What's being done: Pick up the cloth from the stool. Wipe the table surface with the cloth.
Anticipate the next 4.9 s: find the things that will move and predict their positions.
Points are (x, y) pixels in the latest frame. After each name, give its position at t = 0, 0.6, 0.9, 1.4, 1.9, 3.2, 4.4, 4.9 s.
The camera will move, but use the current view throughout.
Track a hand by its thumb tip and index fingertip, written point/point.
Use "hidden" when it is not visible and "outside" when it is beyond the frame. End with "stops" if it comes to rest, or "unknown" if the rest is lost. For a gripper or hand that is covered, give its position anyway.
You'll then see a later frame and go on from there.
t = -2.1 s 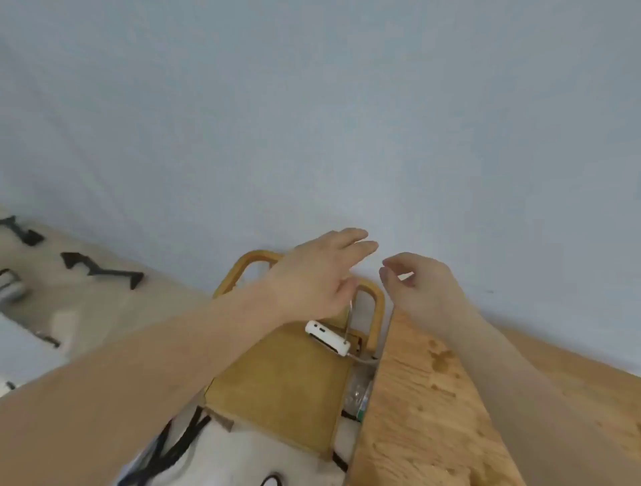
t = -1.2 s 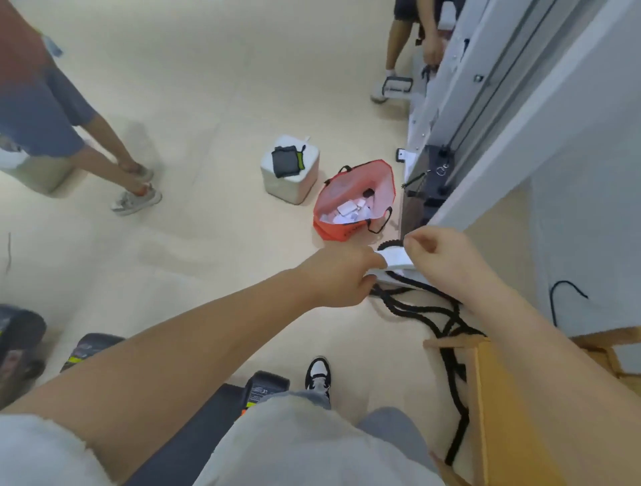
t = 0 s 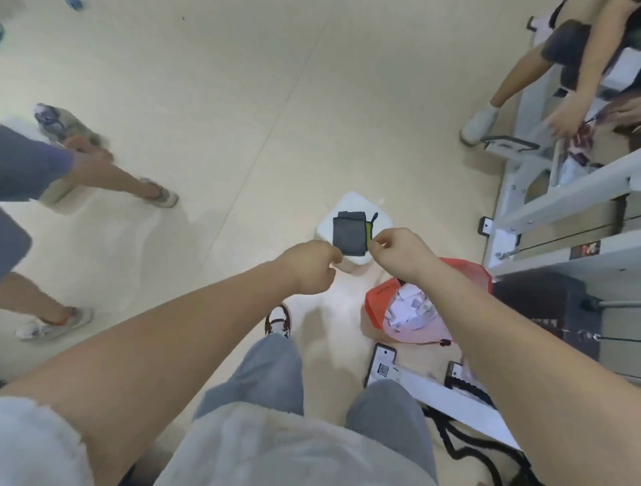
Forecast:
gray and green cloth: (352, 233) (352, 234) (353, 234) (369, 265) (468, 466) outside outside outside
left hand: (328, 267)/(339, 258) (340, 240)/(338, 239) (341, 238)/(333, 236) (377, 263)/(372, 258) outside unknown
right hand: (377, 245)/(376, 258) (359, 243)/(363, 241) (351, 253)/(360, 243) (385, 260)/(380, 265) outside/(506, 475) unknown

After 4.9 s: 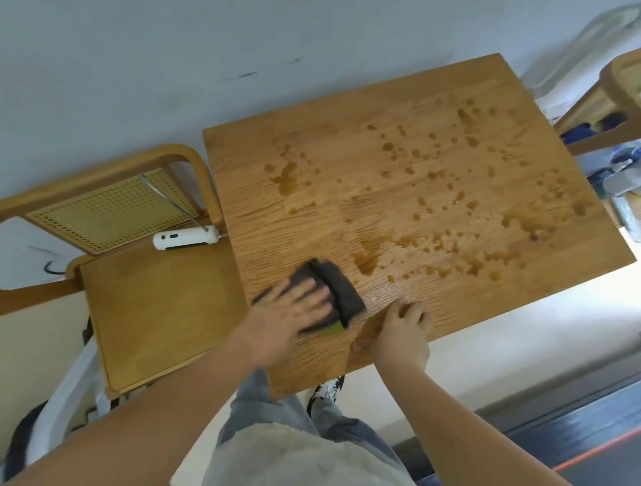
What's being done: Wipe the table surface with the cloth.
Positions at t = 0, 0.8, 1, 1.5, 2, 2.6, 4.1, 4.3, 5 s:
gray and green cloth: (319, 296) (315, 323) (283, 291) (346, 305) (376, 300) (349, 241) (331, 327) (293, 282) (378, 315)
left hand: (298, 326)/(328, 297) (288, 349)/(327, 327) (290, 328)/(304, 287) (338, 343)/(369, 318) (369, 332)/(390, 311) (356, 271)/(356, 244) (317, 363)/(335, 334) (315, 314)/(307, 281) (360, 346)/(382, 322)
right hand: (355, 342)/(405, 298) (360, 340)/(404, 297) (384, 336)/(418, 293) (405, 336)/(440, 296) (400, 336)/(435, 296) (392, 342)/(437, 294) (391, 341)/(437, 292) (390, 343)/(434, 295) (396, 338)/(433, 294)

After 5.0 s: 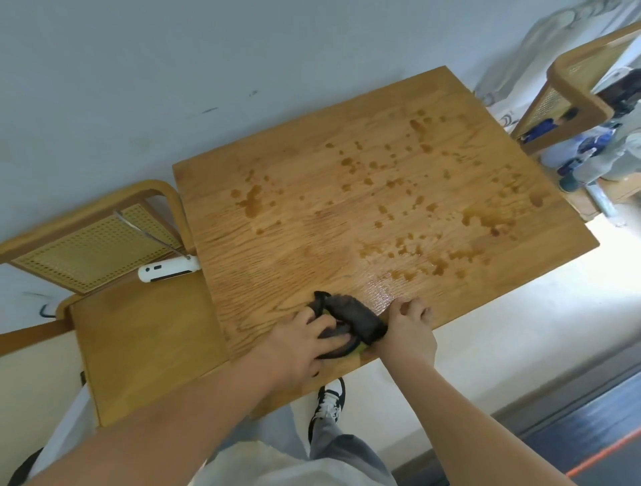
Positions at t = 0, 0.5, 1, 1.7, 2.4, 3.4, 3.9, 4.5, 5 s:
gray and green cloth: (345, 323) (271, 271) (237, 215) (259, 213) (228, 145) (287, 193) (285, 197) (310, 209) (345, 240)
left hand: (329, 356)/(349, 329) (258, 303)/(272, 274) (227, 238)/(242, 220) (246, 237)/(269, 221) (235, 169)/(244, 152) (272, 215)/(292, 199) (274, 218)/(290, 197) (323, 237)/(321, 212) (364, 272)/(362, 242)
right hand: (368, 344)/(400, 297) (305, 304)/(322, 253) (272, 282)/(298, 216) (269, 281)/(297, 215) (275, 276)/(298, 209) (273, 275)/(300, 211) (277, 276)/(297, 223) (392, 337)/(439, 289) (394, 331)/(441, 292)

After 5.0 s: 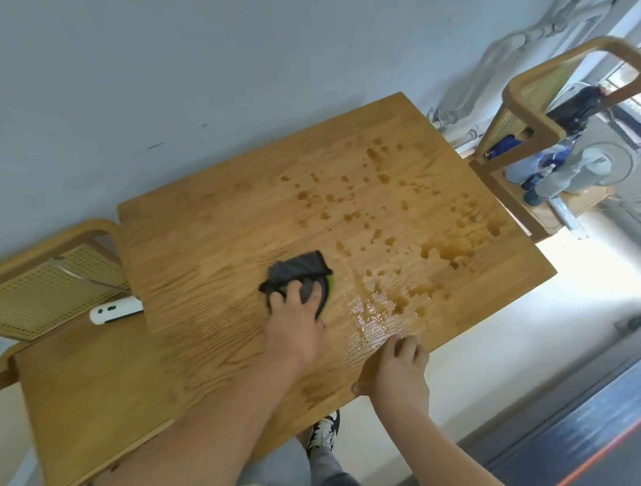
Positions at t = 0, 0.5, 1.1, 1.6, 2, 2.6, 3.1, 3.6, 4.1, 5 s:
gray and green cloth: (298, 282) (335, 311) (367, 305) (360, 293) (391, 289) (368, 270) (394, 274) (396, 267) (473, 257) (494, 218)
left hand: (319, 316)/(316, 282) (340, 350)/(351, 313) (379, 336)/(374, 300) (388, 317)/(368, 288) (406, 320)/(398, 286) (397, 295)/(377, 265) (424, 302)/(404, 271) (413, 304)/(414, 266) (495, 279)/(486, 251) (501, 235)/(503, 212)
right hand: (351, 379)/(399, 333) (353, 380)/(386, 339) (444, 323)/(491, 282) (479, 312)/(511, 262) (484, 309)/(499, 279) (480, 314)/(509, 268) (483, 315)/(506, 273) (507, 284)/(515, 227) (537, 266)/(515, 239) (555, 240)/(544, 247)

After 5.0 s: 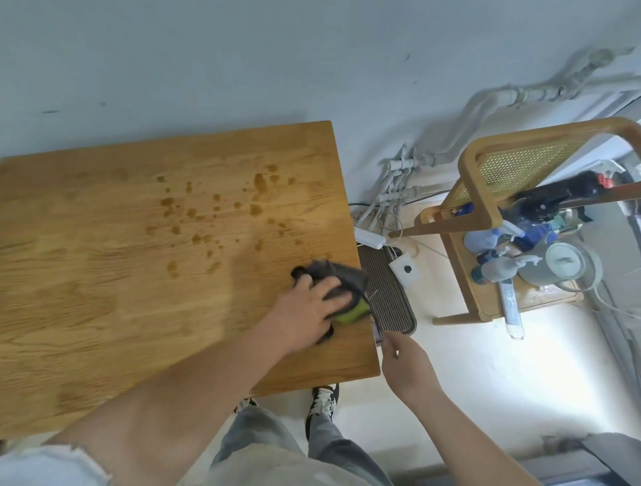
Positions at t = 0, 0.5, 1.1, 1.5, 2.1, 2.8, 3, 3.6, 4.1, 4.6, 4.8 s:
gray and green cloth: (335, 293) (326, 295) (256, 318) (242, 299) (196, 297) (171, 220) (202, 253) (169, 215) (148, 177) (183, 161) (231, 217)
left hand: (332, 314)/(349, 289) (322, 323)/(338, 295) (277, 351)/(278, 313) (265, 327)/(264, 291) (181, 321)/(205, 300) (179, 242)/(188, 218) (193, 277)/(214, 253) (166, 238)/(181, 214) (148, 206)/(153, 179) (184, 187)/(191, 164) (221, 244)/(238, 217)
right hand: (388, 341)/(382, 342) (405, 346)/(394, 369) (349, 333)/(345, 321) (329, 307)/(326, 295) (230, 301)/(272, 244) (232, 305)/(273, 242) (230, 302)/(272, 241) (227, 307)/(268, 247) stops

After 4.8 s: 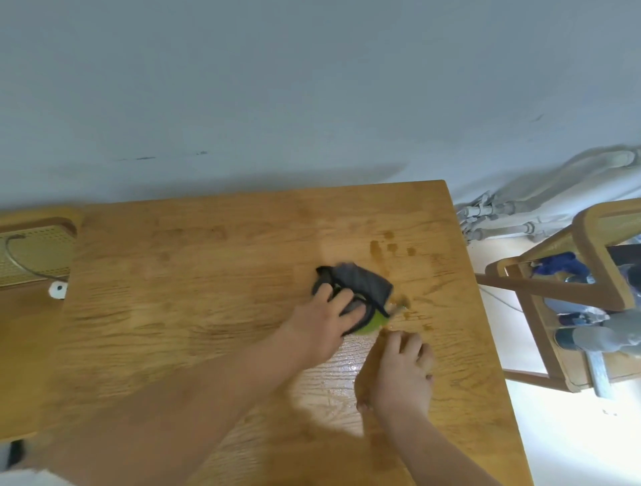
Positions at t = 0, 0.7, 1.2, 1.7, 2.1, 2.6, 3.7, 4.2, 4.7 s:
gray and green cloth: (355, 297) (389, 307) (430, 297) (431, 257) (449, 230) (453, 241) (447, 369) (443, 352) (423, 418)
left hand: (345, 329)/(362, 298) (414, 343)/(410, 302) (427, 326)/(445, 298) (419, 277)/(438, 257) (436, 245)/(461, 230) (456, 269)/(467, 244) (420, 337)/(393, 314) (468, 385)/(437, 332) (400, 443)/(413, 409)
right hand: (355, 403)/(397, 334) (464, 357)/(484, 314) (469, 345)/(482, 270) (467, 348)/(478, 269) (469, 341)/(483, 266) (471, 346)/(482, 268) (486, 384)/(496, 363) outside/(502, 444) outside/(523, 438)

